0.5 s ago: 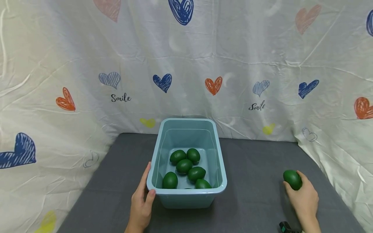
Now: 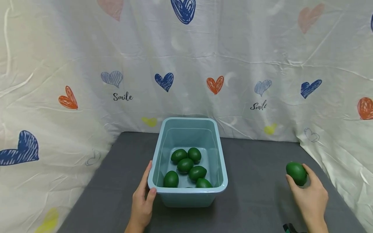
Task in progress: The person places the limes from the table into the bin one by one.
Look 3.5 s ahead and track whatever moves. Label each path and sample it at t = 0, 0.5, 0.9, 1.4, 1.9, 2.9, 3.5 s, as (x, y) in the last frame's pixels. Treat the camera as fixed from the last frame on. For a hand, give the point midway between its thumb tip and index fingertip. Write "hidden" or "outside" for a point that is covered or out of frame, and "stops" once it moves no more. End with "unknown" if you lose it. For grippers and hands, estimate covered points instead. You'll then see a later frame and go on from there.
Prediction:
green lime: (297, 173) (286, 172) (273, 171) (260, 175) (250, 172) (232, 164) (215, 170)
right hand: (281, 169) (270, 167) (258, 166) (245, 169) (235, 167) (217, 160) (200, 165)

